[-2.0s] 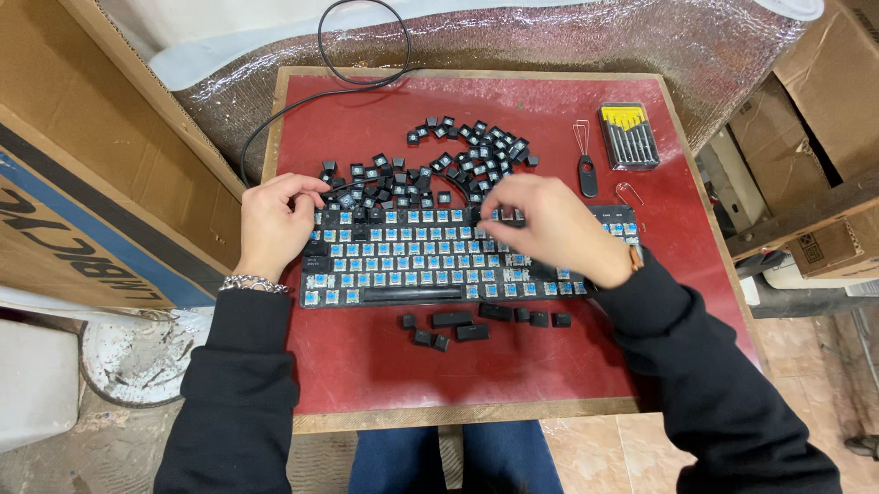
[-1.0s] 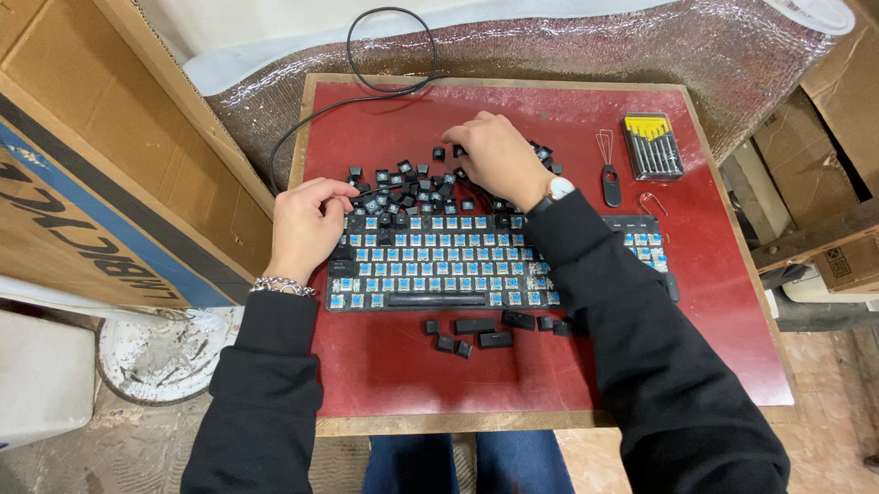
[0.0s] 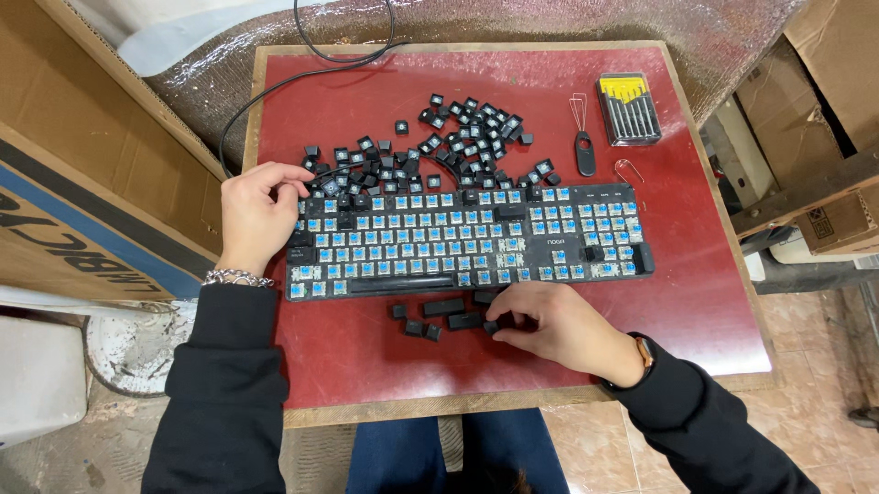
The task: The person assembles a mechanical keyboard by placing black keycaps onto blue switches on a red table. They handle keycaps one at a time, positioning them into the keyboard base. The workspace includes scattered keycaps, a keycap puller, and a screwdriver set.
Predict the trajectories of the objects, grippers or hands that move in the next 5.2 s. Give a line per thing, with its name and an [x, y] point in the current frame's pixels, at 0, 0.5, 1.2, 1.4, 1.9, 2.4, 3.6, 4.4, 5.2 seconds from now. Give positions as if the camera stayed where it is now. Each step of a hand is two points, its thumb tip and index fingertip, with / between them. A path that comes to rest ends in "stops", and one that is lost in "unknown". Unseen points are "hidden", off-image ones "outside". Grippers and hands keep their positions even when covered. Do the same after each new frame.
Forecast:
long black keycap: hidden hidden hidden hidden hidden hidden [505, 127] hidden [502, 165]
right hand: [497, 334]/[488, 321] [489, 339]/[489, 320] [471, 331]/[471, 324] [468, 331]/[470, 324] [472, 330]/[474, 322] [473, 329]/[476, 323] [520, 140]/[518, 132] [482, 159]/[462, 139] [511, 176]/[493, 146]

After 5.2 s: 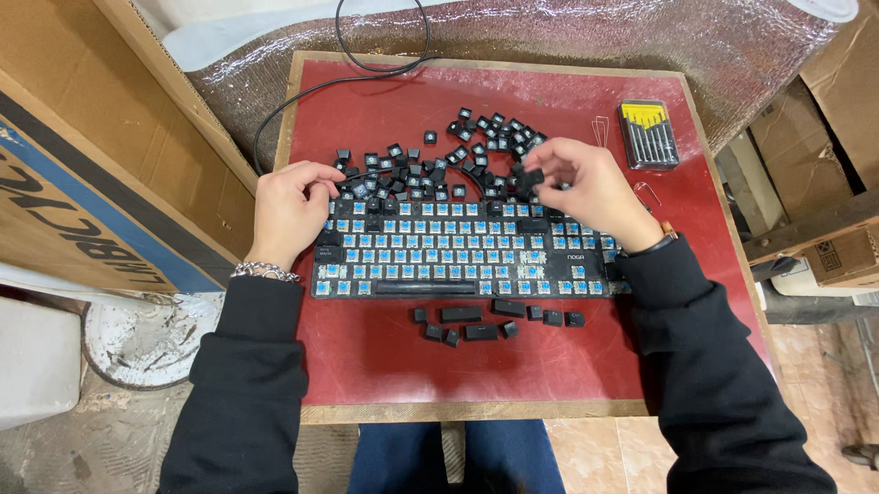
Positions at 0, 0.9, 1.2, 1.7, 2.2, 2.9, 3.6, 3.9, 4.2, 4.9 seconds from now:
long black keycap: [530, 180] [528, 315] [529, 314] [556, 320] [566, 335] [585, 320] [580, 318] [579, 318] [575, 320] [571, 327]
right hand: [538, 190]/[523, 160] [535, 324]/[536, 317] [537, 321]/[540, 316] [559, 337]/[566, 333] [562, 351]/[573, 352] [592, 333]/[605, 336] [580, 338]/[587, 331] [581, 338]/[589, 324] [583, 343]/[588, 327] [587, 328]/[589, 317]

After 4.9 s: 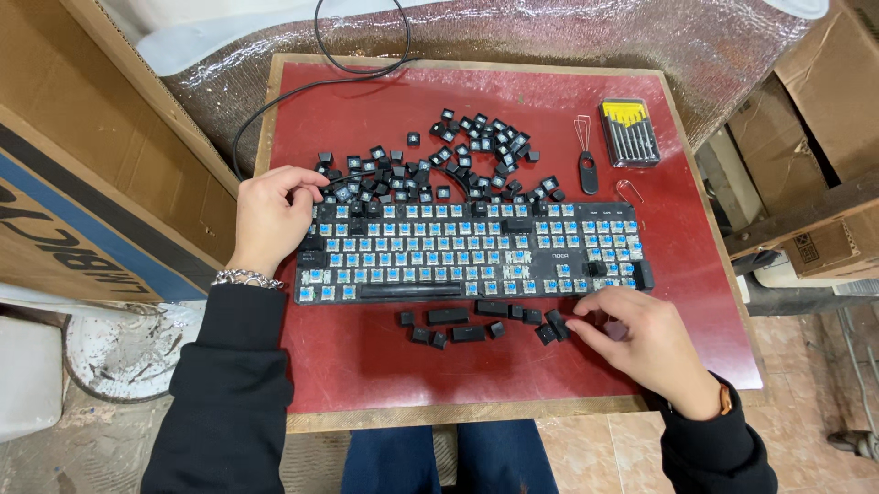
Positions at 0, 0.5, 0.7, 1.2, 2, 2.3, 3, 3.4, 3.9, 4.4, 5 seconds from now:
small black keycap: hidden hidden hidden [516, 172] [533, 195] [546, 257] [586, 331] [588, 337] [588, 316] [603, 305] [632, 271]
left hand: [299, 187]/[326, 187] [278, 181]/[304, 171] [280, 182]/[303, 172] [284, 181]/[308, 174] [286, 181]/[309, 177] [290, 182]/[313, 178] stops
right hand: [573, 327]/[575, 315] [536, 187]/[533, 183] [515, 195]/[513, 190] [522, 187]/[516, 174] [542, 197]/[535, 182] [552, 273]/[553, 233] [585, 356]/[585, 325] [593, 353]/[571, 327] [613, 329]/[603, 308] [607, 321]/[594, 301] [637, 283]/[628, 268]

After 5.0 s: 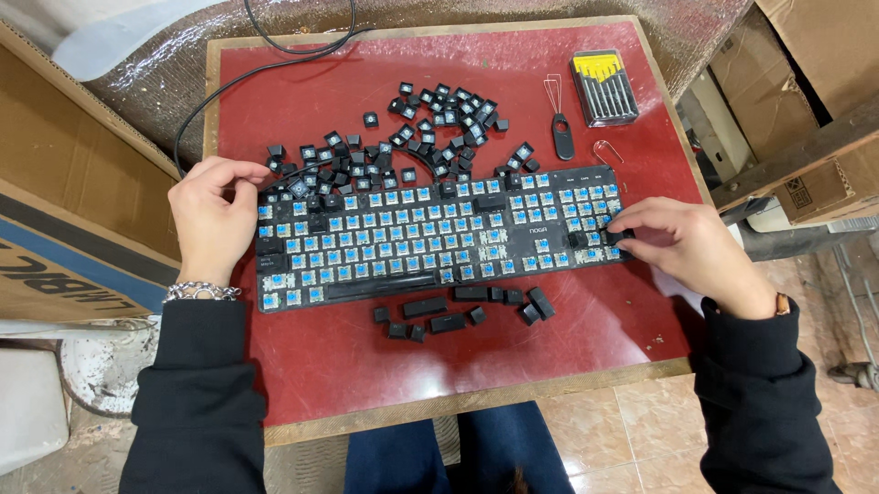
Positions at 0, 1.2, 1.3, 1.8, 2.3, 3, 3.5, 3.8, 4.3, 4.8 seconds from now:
right hand: [620, 247]/[610, 232] [612, 243]/[618, 223] [613, 244]/[616, 223] [612, 245]/[614, 220] [624, 248]/[621, 219] [626, 240]/[618, 234] [603, 249]/[586, 235] [630, 245]/[585, 239] [635, 206]/[596, 195] [505, 146]/[489, 143]

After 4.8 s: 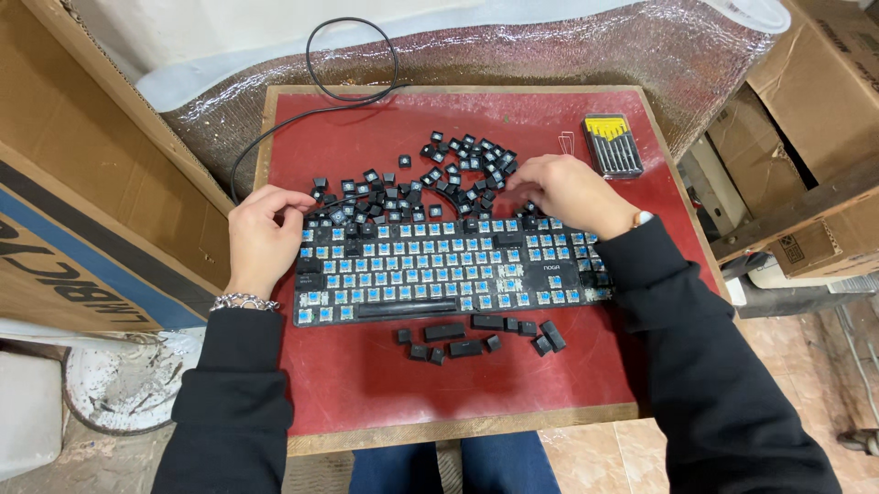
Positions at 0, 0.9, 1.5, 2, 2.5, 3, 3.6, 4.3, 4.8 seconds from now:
small black keycap: hidden [484, 226] [547, 338] [567, 342] [546, 327] stops
small black keycap: hidden hidden hidden hidden hidden hidden [426, 182] [498, 293] [509, 287]
right hand: [527, 191]/[512, 188] [492, 244]/[476, 218] [539, 356]/[549, 342] [562, 352]/[560, 335] [553, 333]/[553, 333] [446, 192]/[447, 187] [434, 182]/[424, 176] [505, 301]/[491, 292] [515, 300]/[502, 292]

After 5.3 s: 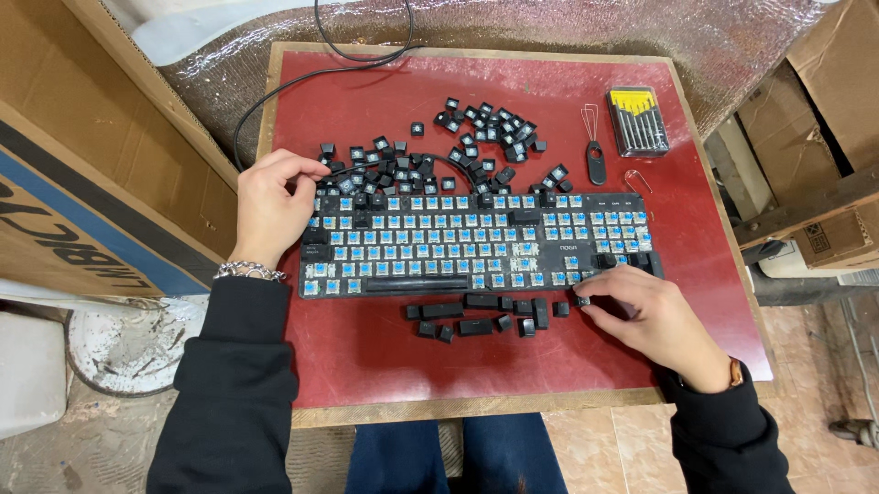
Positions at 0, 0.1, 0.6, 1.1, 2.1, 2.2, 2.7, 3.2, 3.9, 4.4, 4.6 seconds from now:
small black keycap: hidden hidden hidden hidden [454, 197] [450, 218] [421, 266] [398, 286] [454, 277] [436, 294] [397, 336]
left hand: [303, 174]/[327, 174] [303, 174]/[327, 174] [304, 173]/[330, 173] [422, 167]/[432, 161] [460, 201]/[468, 188] [449, 224]/[459, 205] [420, 276]/[421, 258] [403, 302]/[406, 286] [446, 289]/[446, 283] [443, 299]/[439, 290] [397, 340]/[397, 333]
right hand: [586, 310]/[573, 296] [586, 311]/[576, 299] [563, 262]/[558, 259] [539, 205]/[533, 203] [545, 207]/[539, 204] [543, 207]/[537, 205] [541, 208]/[536, 208] [539, 209]/[535, 209] [492, 276]/[483, 267] [488, 279]/[483, 277] [502, 263]/[497, 263]

